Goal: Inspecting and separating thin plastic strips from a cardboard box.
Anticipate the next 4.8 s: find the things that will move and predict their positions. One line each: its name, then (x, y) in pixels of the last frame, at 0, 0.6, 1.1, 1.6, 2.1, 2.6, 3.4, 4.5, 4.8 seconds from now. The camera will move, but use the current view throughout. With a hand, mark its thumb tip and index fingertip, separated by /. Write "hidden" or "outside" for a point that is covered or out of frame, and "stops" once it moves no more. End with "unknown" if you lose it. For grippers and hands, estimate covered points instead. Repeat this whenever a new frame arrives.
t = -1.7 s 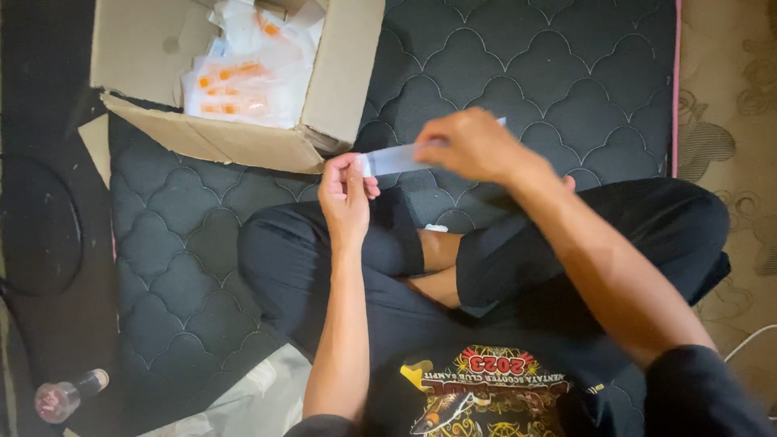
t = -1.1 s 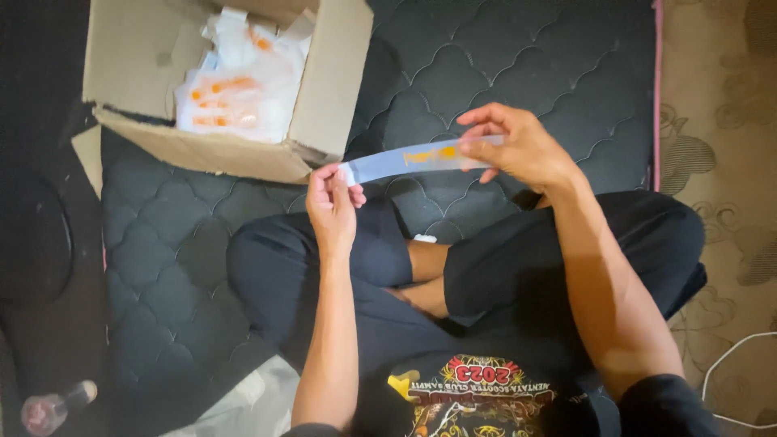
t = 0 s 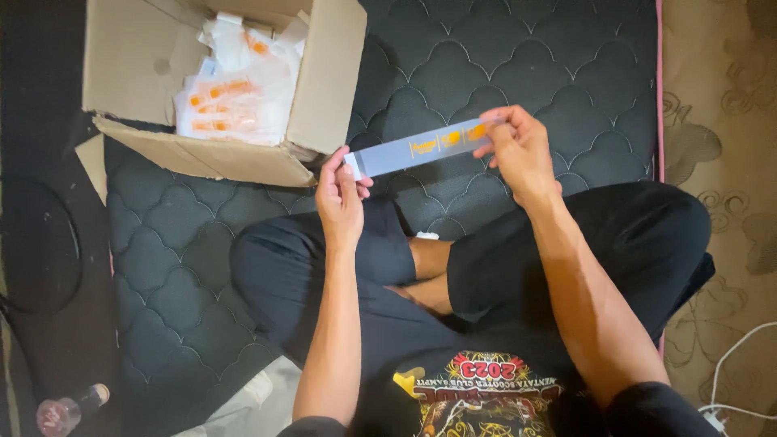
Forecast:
open cardboard box: (226, 83) (226, 83) (226, 83) (226, 83) (237, 90) (240, 108) (264, 84) (234, 115) (233, 114)
translucent plastic strip with orange print: (425, 146) (426, 149) (431, 147) (437, 128) (409, 175) (374, 176) (348, 183) (374, 200) (383, 201)
left hand: (346, 167)/(350, 152) (347, 168)/(356, 160) (355, 169)/(363, 162) (377, 156)/(376, 139) (334, 129)/(322, 111) (337, 153)/(318, 154) (310, 175)/(293, 166) (335, 184)/(323, 176) (331, 171)/(315, 136)
right hand: (492, 126)/(482, 118) (495, 126)/(483, 119) (502, 126)/(492, 114) (504, 108)/(495, 102) (429, 100)/(417, 128) (392, 97)/(391, 118) (361, 92)/(360, 115) (362, 133)/(348, 144) (369, 136)/(354, 146)

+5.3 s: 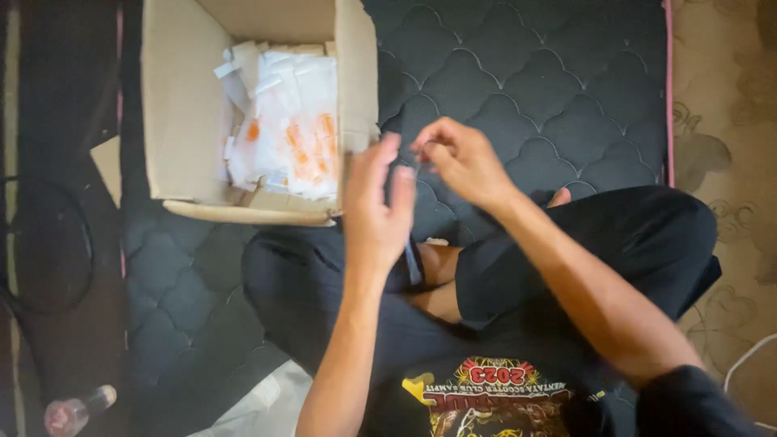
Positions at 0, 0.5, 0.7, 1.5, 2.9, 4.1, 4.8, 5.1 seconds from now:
translucent plastic strip with orange print: (410, 240) (425, 159) (427, 161) (442, 154) (458, 151) (459, 135) (448, 150) (446, 149)
left hand: (403, 168)/(395, 134) (429, 164)/(433, 167) (424, 161)/(432, 164) (411, 173)/(413, 158) (464, 131)/(468, 136) (405, 170)/(415, 162) (402, 182)/(410, 174) (401, 181)/(410, 173)
right hand: (428, 146)/(417, 143) (463, 133)/(461, 126) (468, 137)/(465, 128) (496, 118)/(491, 113) (472, 129)/(467, 125) (429, 168)/(428, 165) (502, 105)/(499, 103) (511, 101)/(499, 110)

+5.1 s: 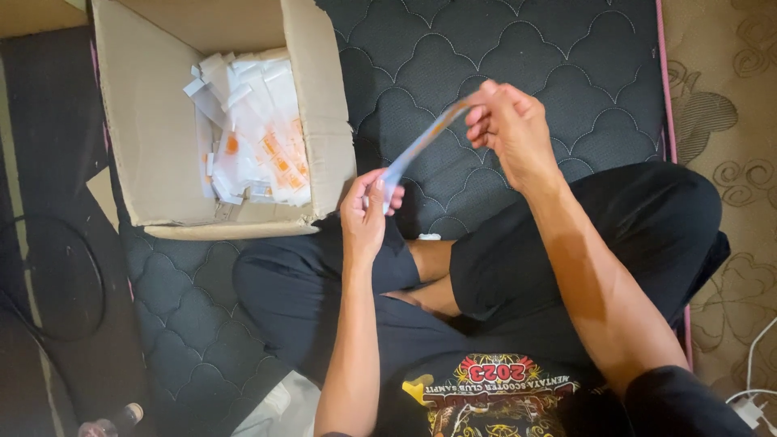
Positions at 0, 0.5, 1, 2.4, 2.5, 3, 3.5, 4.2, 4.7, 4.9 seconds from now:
translucent plastic strip with orange print: (421, 143) (435, 162) (453, 146) (407, 141) (415, 140) (440, 141) (427, 163) (439, 161) (453, 141) (456, 159)
left hand: (380, 182)/(389, 172) (418, 157)/(413, 132) (421, 197)/(429, 201) (331, 142)/(337, 142) (337, 144)/(344, 143) (417, 156)/(368, 128) (432, 170)/(430, 168) (437, 176)/(436, 175) (389, 178)/(397, 166) (393, 171)/(407, 165)
right hand: (482, 86)/(472, 96) (444, 128)/(438, 121) (487, 75)/(487, 64) (465, 150)/(462, 138) (474, 141)/(474, 127) (460, 126)/(460, 121) (449, 141)/(431, 152) (467, 104)/(468, 102) (510, 73)/(513, 66) (470, 110)/(467, 90)

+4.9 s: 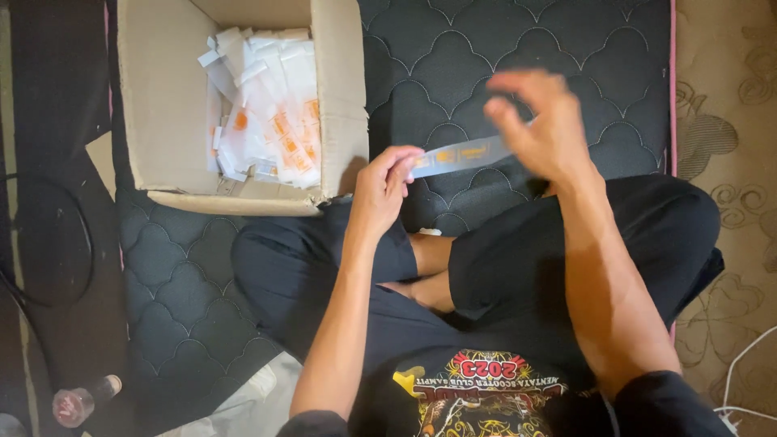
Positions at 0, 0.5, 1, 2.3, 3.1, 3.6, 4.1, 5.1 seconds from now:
translucent plastic strip with orange print: (474, 153) (463, 115) (464, 106) stops
translucent plastic strip with orange print: hidden hidden hidden hidden (246, 80) (398, 140) (457, 127) (449, 167)
left hand: (408, 160)/(422, 156) (407, 126)/(378, 100) (452, 146)/(445, 130) (311, 145)/(276, 144) (293, 104)/(283, 113) (362, 140)/(379, 144) (444, 165)/(415, 121) (454, 152)/(455, 157)
right hand: (492, 105)/(490, 86) (480, 115)/(473, 106) (480, 110)/(477, 95) (326, 162)/(324, 96) (389, 136)/(374, 106) (479, 150)/(461, 139) (492, 127)/(481, 110) (479, 126)/(482, 97)

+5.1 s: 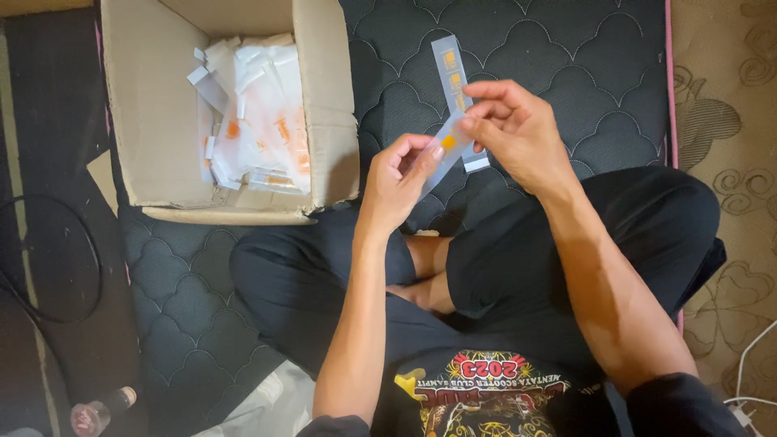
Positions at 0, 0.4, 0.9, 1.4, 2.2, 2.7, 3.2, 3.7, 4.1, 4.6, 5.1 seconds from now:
translucent plastic strip with orange print: (435, 165) (431, 177) (443, 143) (430, 121) (415, 135) (425, 131) (430, 140) (432, 153) (435, 133) (468, 138) (427, 133)
left hand: (438, 150)/(441, 154) (440, 138)/(441, 168) (400, 175)/(409, 176) (361, 145)/(371, 141) (349, 152)/(360, 149) (360, 149)/(372, 146) (411, 135)/(388, 98) (423, 166)/(425, 168) (373, 148)/(373, 142) (399, 147)/(400, 145) (365, 146)/(366, 144)
right hand: (462, 122)/(464, 92) (448, 134)/(442, 126) (518, 69)/(513, 77) (508, 91)/(496, 95) (488, 102)/(488, 108) (505, 81)/(494, 86) (497, 93)/(481, 102) (512, 87)/(499, 92) (524, 80)/(511, 87) (416, 148)/(415, 171) (505, 88)/(498, 91)

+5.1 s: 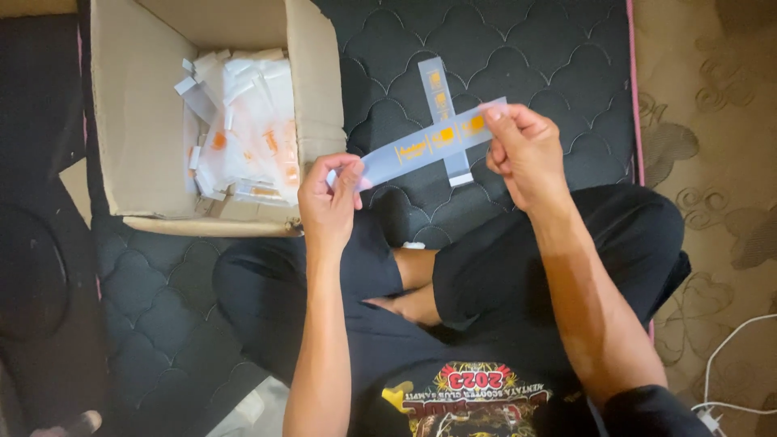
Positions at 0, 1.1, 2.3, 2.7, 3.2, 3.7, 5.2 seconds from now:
translucent plastic strip with orange print: (418, 149) (434, 165) (467, 145) (428, 141) (429, 143) (430, 146) (365, 169)
left hand: (358, 161)/(358, 159) (434, 161)/(425, 130) (385, 166)/(395, 160) (352, 171)/(364, 166) (356, 175)/(366, 171) (355, 178)/(367, 165) (301, 120)/(333, 113)
right hand: (491, 109)/(484, 112) (454, 150)/(454, 130) (412, 172)/(402, 181) (513, 103)/(496, 109) (510, 104)/(499, 100) (537, 91)/(506, 114) (423, 205)/(422, 216)

